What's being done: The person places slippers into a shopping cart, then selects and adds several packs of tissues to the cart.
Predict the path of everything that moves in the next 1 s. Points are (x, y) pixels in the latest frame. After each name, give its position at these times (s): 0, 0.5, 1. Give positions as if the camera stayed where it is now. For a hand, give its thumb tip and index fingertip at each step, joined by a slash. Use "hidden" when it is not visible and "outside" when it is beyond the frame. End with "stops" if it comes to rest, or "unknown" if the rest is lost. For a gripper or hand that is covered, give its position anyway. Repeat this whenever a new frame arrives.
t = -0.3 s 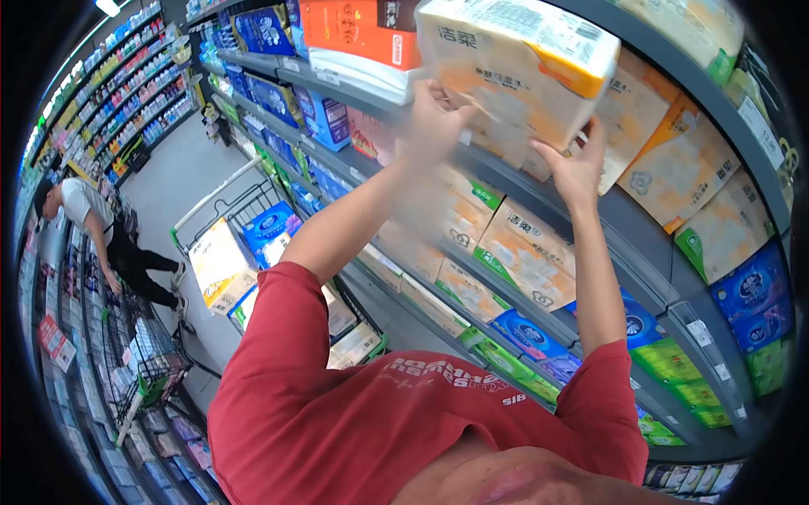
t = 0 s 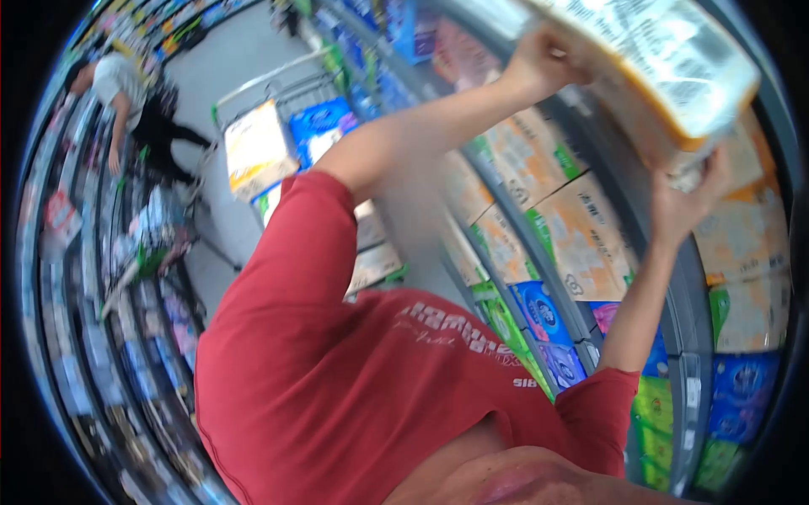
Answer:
orange and white tissue pack: (651, 73) (456, 91) (335, 177)
left hand: (590, 85)/(576, 53) (389, 114)/(372, 56) (296, 207)/(295, 187)
right hand: (654, 143)/(719, 136) (514, 98)/(524, 89) (373, 167)/(367, 177)

